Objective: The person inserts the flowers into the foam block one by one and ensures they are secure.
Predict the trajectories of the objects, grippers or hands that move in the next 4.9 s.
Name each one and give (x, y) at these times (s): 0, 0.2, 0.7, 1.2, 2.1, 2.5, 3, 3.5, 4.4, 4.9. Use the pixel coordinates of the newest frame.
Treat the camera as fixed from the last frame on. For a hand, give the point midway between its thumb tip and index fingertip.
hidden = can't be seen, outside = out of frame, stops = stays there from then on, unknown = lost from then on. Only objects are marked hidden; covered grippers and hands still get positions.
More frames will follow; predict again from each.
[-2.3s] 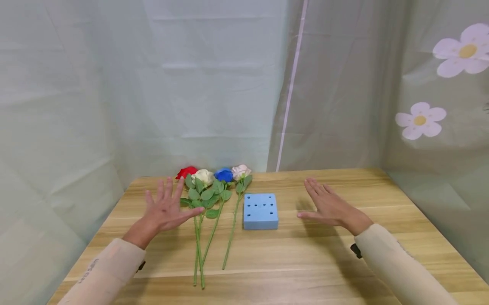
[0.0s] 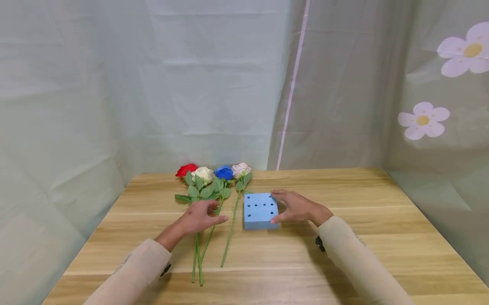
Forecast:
pale pink rose: (238, 197) (238, 197) (238, 197) (238, 197) (238, 197) (238, 199) (241, 191) (239, 176) (244, 157) (247, 147)
left hand: (215, 211) (218, 213) (214, 218) (219, 216) (227, 224) (226, 228) (225, 221) (226, 207) (234, 190) (238, 181)

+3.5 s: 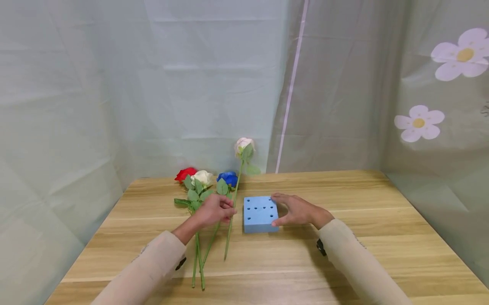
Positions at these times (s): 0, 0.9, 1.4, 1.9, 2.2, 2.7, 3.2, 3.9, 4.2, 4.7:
pale pink rose: (239, 180) (244, 161) (247, 150) (252, 144) (257, 142) (266, 141) (270, 142) (277, 145) (279, 147) (281, 154)
left hand: (226, 211) (234, 193) (238, 184) (244, 177) (248, 177) (257, 176) (261, 176) (267, 177) (269, 180) (270, 185)

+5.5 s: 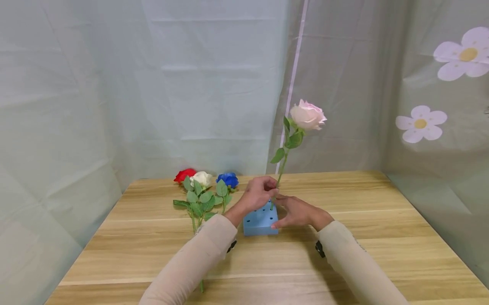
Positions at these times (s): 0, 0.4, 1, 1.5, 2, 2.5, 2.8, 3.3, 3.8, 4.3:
pale pink rose: (285, 158) (293, 153) stops
left hand: (271, 189) (271, 189) (262, 188) (259, 190) (253, 194) (243, 199) (238, 201) (226, 206) (223, 204) (212, 207)

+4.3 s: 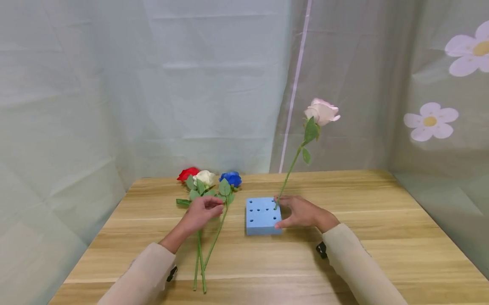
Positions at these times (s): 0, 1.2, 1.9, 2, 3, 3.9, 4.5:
left hand: (214, 206) (202, 207) (199, 209) (199, 211) (194, 215) (187, 224) (185, 219)

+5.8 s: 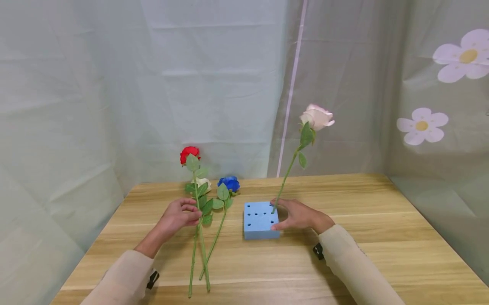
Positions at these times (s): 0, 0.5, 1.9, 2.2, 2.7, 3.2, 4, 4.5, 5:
red rose: (197, 197) (204, 191) (214, 185) (217, 183) (225, 180) (233, 178) (240, 174) (245, 171) (249, 166)
left hand: (190, 209) (195, 208) (205, 203) (209, 202) (215, 200) (223, 199) (230, 198) (235, 195) (239, 192)

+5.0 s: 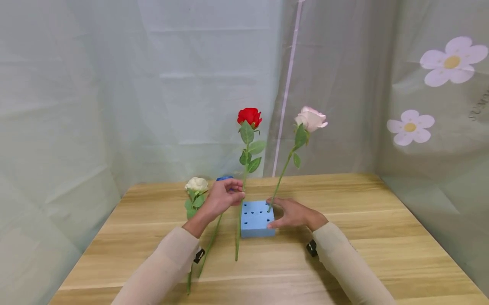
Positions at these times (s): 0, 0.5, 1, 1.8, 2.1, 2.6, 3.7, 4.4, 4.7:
red rose: (246, 166) (252, 159) (255, 152) (261, 143) (266, 137) (269, 136) (275, 137) (276, 140) (276, 141)
left hand: (236, 192) (241, 187) (245, 182) (251, 172) (254, 168) (257, 167) (263, 166) (263, 169) (263, 170)

